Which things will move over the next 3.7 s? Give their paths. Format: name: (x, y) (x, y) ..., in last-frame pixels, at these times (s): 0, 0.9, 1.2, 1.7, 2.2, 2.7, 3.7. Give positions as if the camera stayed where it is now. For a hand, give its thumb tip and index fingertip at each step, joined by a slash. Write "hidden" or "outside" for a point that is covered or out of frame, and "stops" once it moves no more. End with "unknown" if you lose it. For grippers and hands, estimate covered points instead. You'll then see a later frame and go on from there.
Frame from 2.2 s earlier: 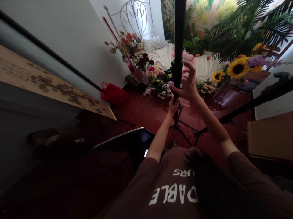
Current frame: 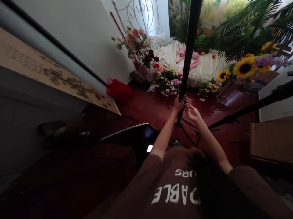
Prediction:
black telescoping tripod stand: (239, 114) (251, 110) (253, 110) (251, 110) (262, 112) (252, 113) (251, 113)
left hand: (185, 95)/(184, 96) (231, 117)/(232, 112) (237, 117)/(236, 115) (235, 117)/(235, 115) (236, 117)/(235, 115) (238, 120)/(235, 111) (237, 118)/(235, 114)

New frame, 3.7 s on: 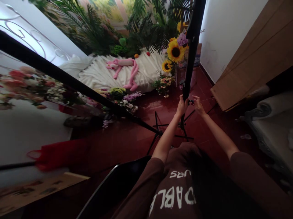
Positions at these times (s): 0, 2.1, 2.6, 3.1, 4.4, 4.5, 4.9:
black telescoping tripod stand: (119, 110) (117, 110) (117, 108) (110, 109) (116, 110) stops
black telescoping tripod stand: (186, 91) (180, 95) stops
left hand: (188, 98)/(185, 96) (126, 114)/(131, 113) (128, 113)/(132, 112) (126, 114)/(129, 111) stops
right hand: (193, 99)/(192, 97) (134, 120)/(141, 118) (121, 116)/(122, 110) (83, 104)/(87, 100) (133, 119)/(140, 120) (133, 119)/(141, 120) (136, 119)/(139, 122)

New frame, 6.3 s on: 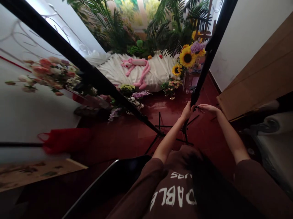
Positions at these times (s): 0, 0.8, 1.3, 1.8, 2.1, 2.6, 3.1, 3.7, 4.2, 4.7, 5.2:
black telescoping tripod stand: (195, 96) (196, 96) (196, 95) (195, 97) (195, 97) (195, 99) (193, 103) stops
left hand: (195, 105)/(194, 104) (194, 105)/(194, 103) (195, 105)/(194, 103) (195, 105)/(194, 104) (195, 105)/(194, 104) (196, 105)/(194, 103) (145, 123)/(151, 123) (134, 112)/(140, 112) (136, 112)/(140, 111) (138, 112)/(140, 110) (139, 112)/(139, 109)
right hand: (198, 107)/(198, 109) (192, 104)/(194, 101) (195, 87)/(195, 86) (199, 102)/(198, 100) (199, 107)/(199, 106) (199, 105)/(200, 106) (189, 118)/(189, 118) (157, 117)/(153, 122) (143, 119)/(145, 118) (111, 103)/(98, 81) (120, 106)/(108, 94)

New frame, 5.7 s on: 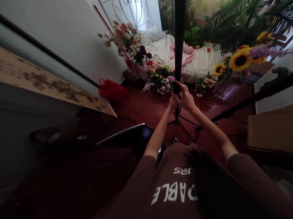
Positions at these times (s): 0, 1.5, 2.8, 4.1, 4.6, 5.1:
black telescoping tripod stand: (234, 109) (234, 109) (241, 105) (244, 104) (250, 105) (247, 105)
left hand: (179, 95)/(179, 92) (178, 95)/(178, 93) (233, 111)/(231, 111) (233, 111)/(231, 111) (231, 113)/(230, 109) (231, 113)/(230, 110)

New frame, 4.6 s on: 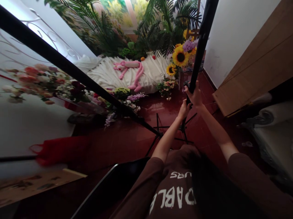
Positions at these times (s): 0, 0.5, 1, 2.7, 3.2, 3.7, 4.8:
left hand: (190, 103)/(189, 100) (190, 103)/(189, 101) (191, 103)/(189, 101) (133, 113)/(131, 112) (134, 113)/(132, 111) (133, 114)/(133, 111) (131, 114)/(131, 111)
right hand: (185, 86)/(189, 80) (191, 104)/(193, 96) (195, 103)/(194, 100) (146, 120)/(147, 126) (138, 120)/(146, 120) (126, 118)/(128, 113) (128, 116)/(135, 112)

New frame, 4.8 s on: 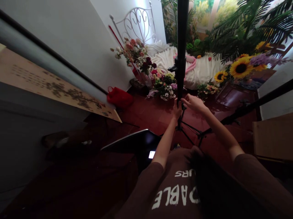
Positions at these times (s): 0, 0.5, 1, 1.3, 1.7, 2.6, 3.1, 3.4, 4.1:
black telescoping tripod stand: (240, 113) (240, 113) (240, 113) (240, 113) (240, 113) (242, 112) (242, 111) (243, 111) (246, 111)
left hand: (180, 100)/(180, 97) (181, 100)/(179, 98) (181, 100)/(180, 98) (180, 101)/(180, 98) (181, 115)/(179, 112) (234, 119)/(233, 115) stops
right hand: (180, 100)/(185, 100) (184, 108)/(187, 110) (183, 111)/(187, 110) (190, 115)/(194, 115) (218, 128)/(218, 130) (237, 123)/(239, 123) (236, 124)/(235, 123) (233, 117)/(236, 115) (254, 90)/(248, 95)

